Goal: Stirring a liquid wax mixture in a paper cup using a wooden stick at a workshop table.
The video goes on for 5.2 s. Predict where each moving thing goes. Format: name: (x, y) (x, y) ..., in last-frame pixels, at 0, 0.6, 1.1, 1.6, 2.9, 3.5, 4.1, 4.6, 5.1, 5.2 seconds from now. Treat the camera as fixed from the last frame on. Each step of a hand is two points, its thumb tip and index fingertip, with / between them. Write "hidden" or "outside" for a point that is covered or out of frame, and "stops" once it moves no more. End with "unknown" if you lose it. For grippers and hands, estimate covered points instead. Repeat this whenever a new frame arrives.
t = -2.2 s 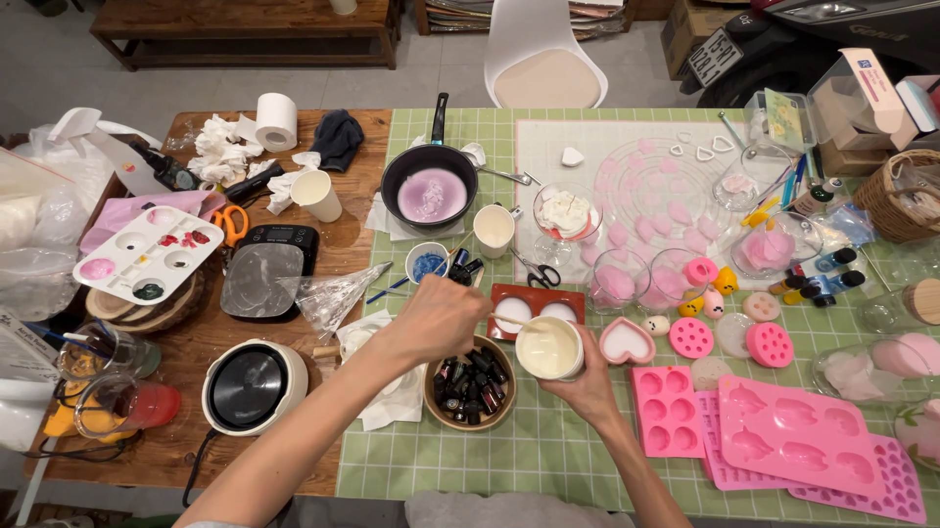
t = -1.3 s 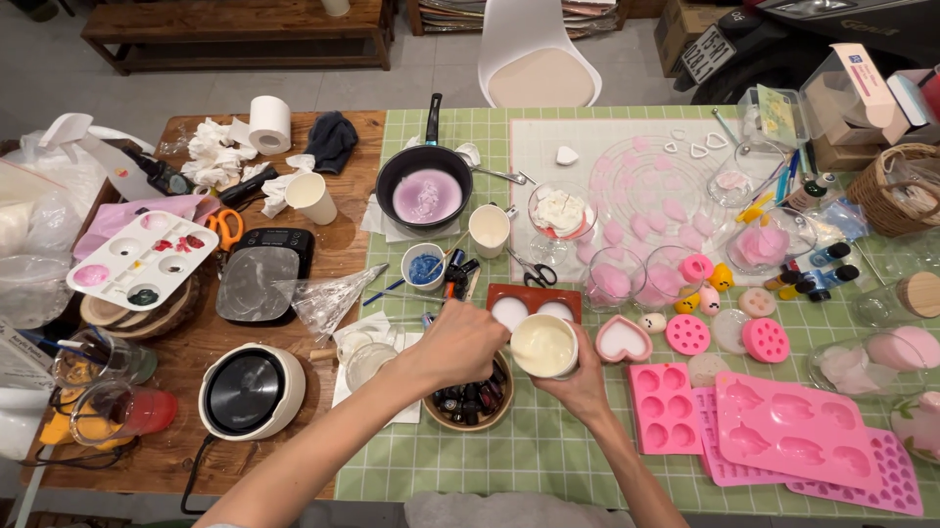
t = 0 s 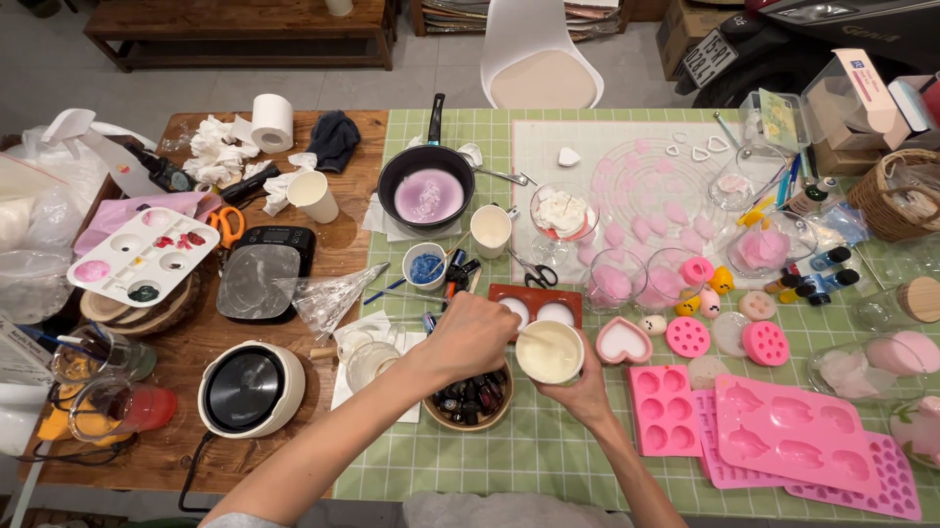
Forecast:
paper cup of cream-colored wax: (549, 352) (546, 351) (550, 350) (548, 349) (544, 353) (546, 350) (549, 350) (548, 338) (554, 335) (555, 332)
left hand: (489, 348)/(492, 341) (492, 347)/(496, 338) (546, 325)/(534, 327) (537, 312)/(531, 322) (523, 330)/(516, 337) (528, 333)/(524, 338) (531, 331)/(527, 338) (524, 321)/(518, 332) stops
right hand: (532, 379)/(551, 330) (531, 378)/(547, 329) (530, 379)/(545, 332) (533, 380)/(546, 328) (527, 383)/(541, 329) (527, 378)/(552, 323) (528, 377)/(550, 324) (531, 366)/(554, 317) (530, 359)/(565, 310) (530, 359)/(566, 309)

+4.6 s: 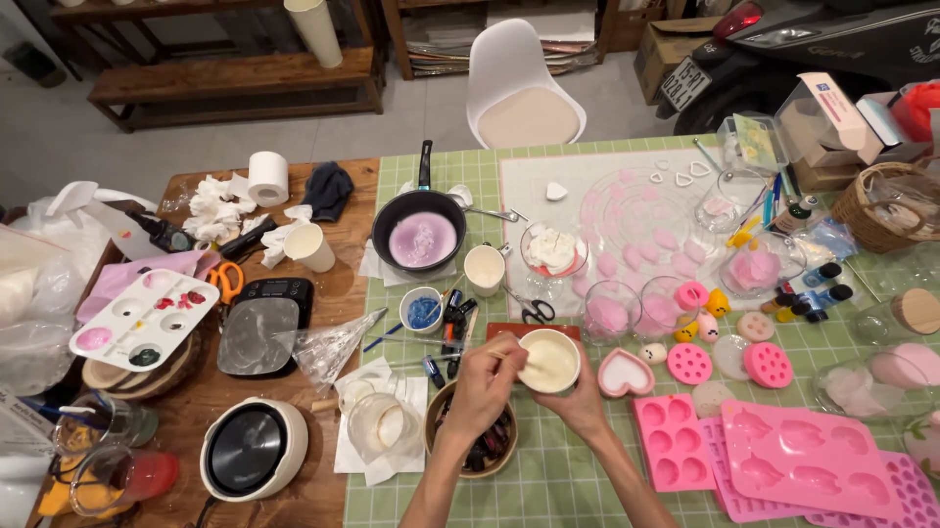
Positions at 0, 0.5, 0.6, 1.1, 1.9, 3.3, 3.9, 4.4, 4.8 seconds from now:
paper cup of cream-colored wax: (548, 362) (553, 359) (554, 356) (558, 355) (555, 357) (553, 361) (552, 361) (538, 353) (527, 359)
wooden stirring stick: (521, 362) (530, 354) (523, 360) (520, 356) (508, 362) (507, 358) (504, 353) (488, 347) (488, 347)
left hand: (519, 346)/(515, 357) (518, 343)/(517, 355) (518, 346)/(516, 358) (516, 357)/(519, 372) (500, 348)/(502, 369) (497, 347)/(502, 371) (499, 345)/(505, 363) (547, 404)/(516, 335) (539, 400)/(516, 334)
right hand: (532, 392)/(552, 341) (531, 384)/(563, 333) (531, 384)/(564, 333) (534, 381)/(564, 331) (533, 384)/(560, 330) (531, 385)/(559, 332) (531, 388)/(556, 335) (537, 388)/(545, 348) (555, 357)/(539, 325)

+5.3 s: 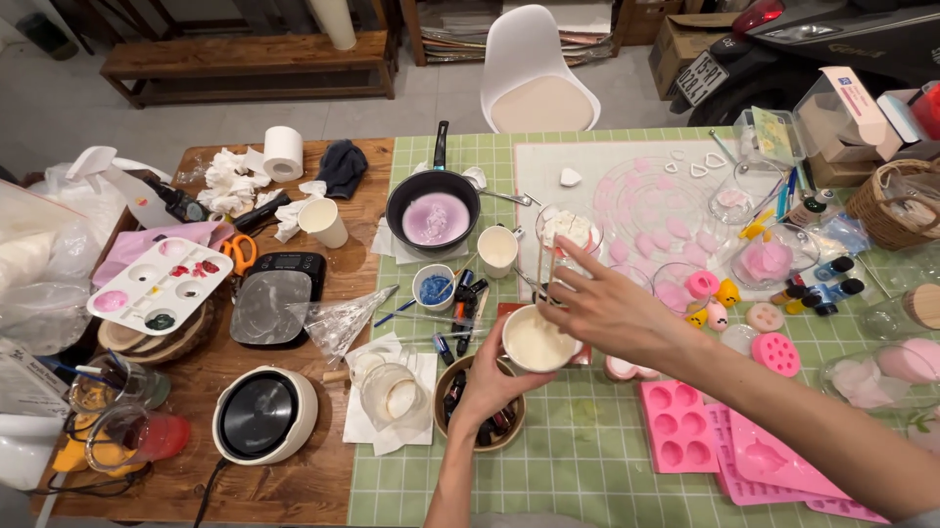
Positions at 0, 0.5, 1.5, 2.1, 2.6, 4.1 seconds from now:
paper cup of cream-colored wax: (539, 340) (549, 352) (567, 356) (564, 354) stops
wooden stirring stick: (543, 296) (576, 321) (608, 367) (603, 361) (600, 336) (593, 362)
left hand: (555, 377)/(530, 311) (560, 389)/(538, 325) (577, 393)/(557, 326) (577, 389)/(553, 326) (576, 388)/(553, 325) (568, 393)/(554, 327)
right hand: (574, 319)/(545, 302) (611, 303)/(588, 286) (639, 362)/(634, 355) (628, 354)/(619, 347) (627, 355)/(619, 350) (620, 360)/(610, 353)

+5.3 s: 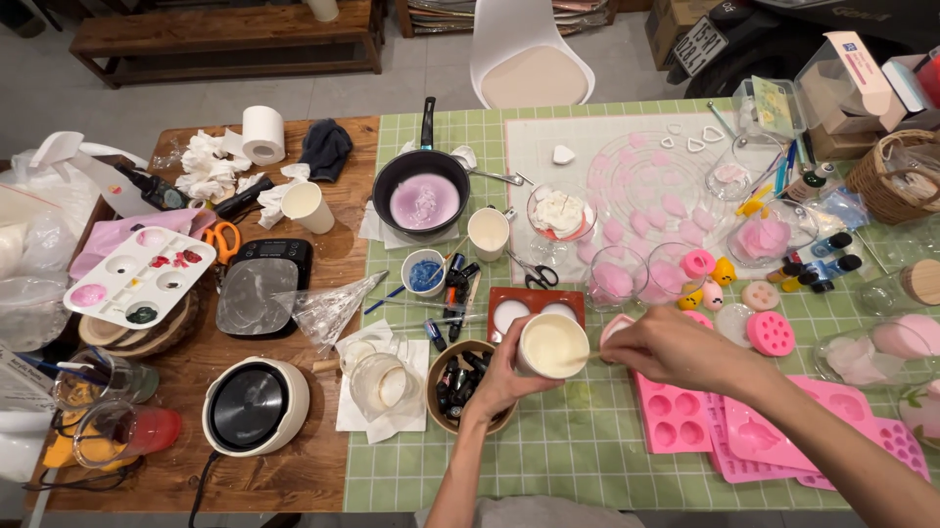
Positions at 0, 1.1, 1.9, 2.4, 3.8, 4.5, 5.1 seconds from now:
wooden stirring stick: (590, 356) (593, 347) (593, 335) (590, 329) (590, 362) (590, 365) (598, 352)

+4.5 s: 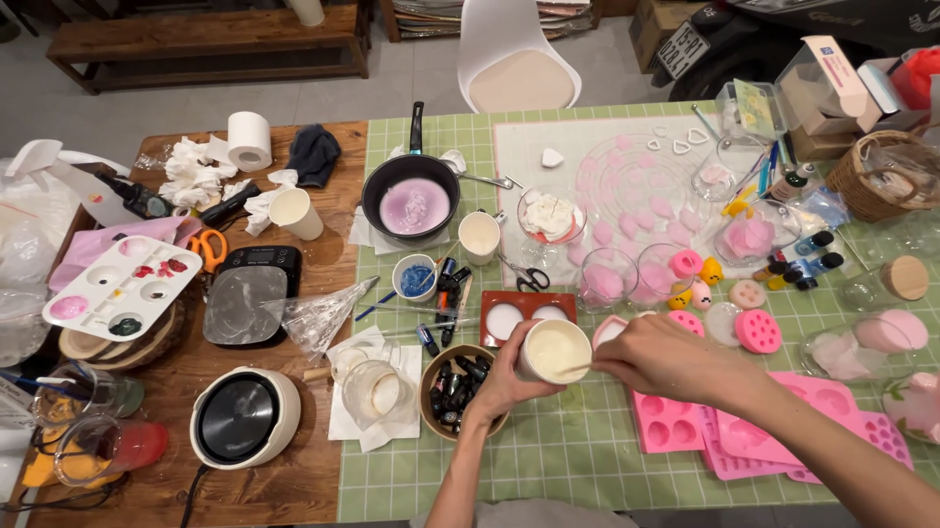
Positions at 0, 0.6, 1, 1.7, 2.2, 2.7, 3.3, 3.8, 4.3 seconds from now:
wooden stirring stick: (585, 367) (593, 354) (594, 344) (592, 359) (588, 334) (595, 340) (590, 330) stops

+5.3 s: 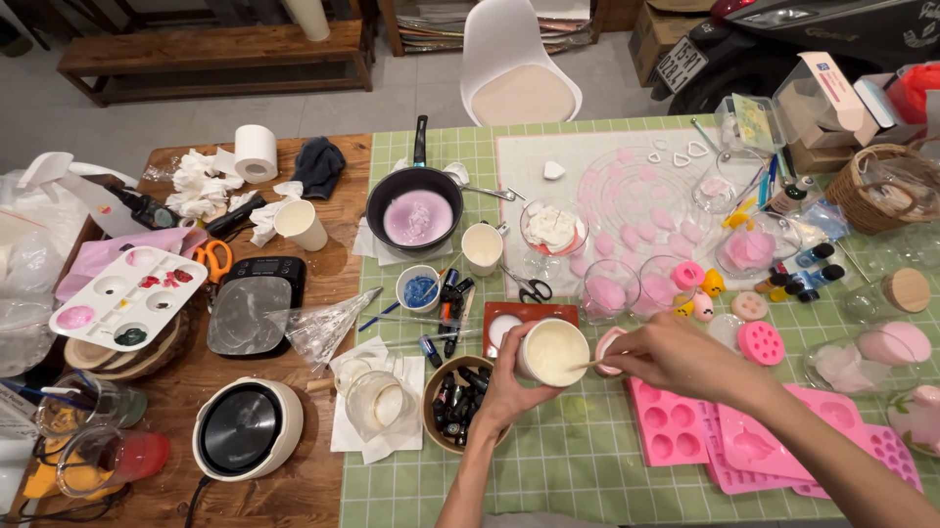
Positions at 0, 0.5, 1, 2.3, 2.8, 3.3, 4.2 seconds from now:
paper cup of cream-colored wax: (554, 353) (553, 352) (540, 345) (550, 359) (560, 368) (566, 372) (557, 357)
wooden stirring stick: (592, 364) (589, 362) (591, 335) (605, 352) (603, 387) (603, 381) (606, 359)
left hand: (565, 388)/(541, 323) (564, 388)/(541, 322) (556, 385)/(536, 322) (554, 399)/(542, 327) (560, 410)/(558, 336) (568, 414)/(563, 342) (565, 400)/(553, 327)
right hand: (614, 351)/(612, 349) (618, 356)/(608, 350) (629, 339)/(614, 326) (636, 364)/(631, 350) (625, 380)/(624, 375) (620, 368)/(613, 362) (628, 348)/(616, 341)

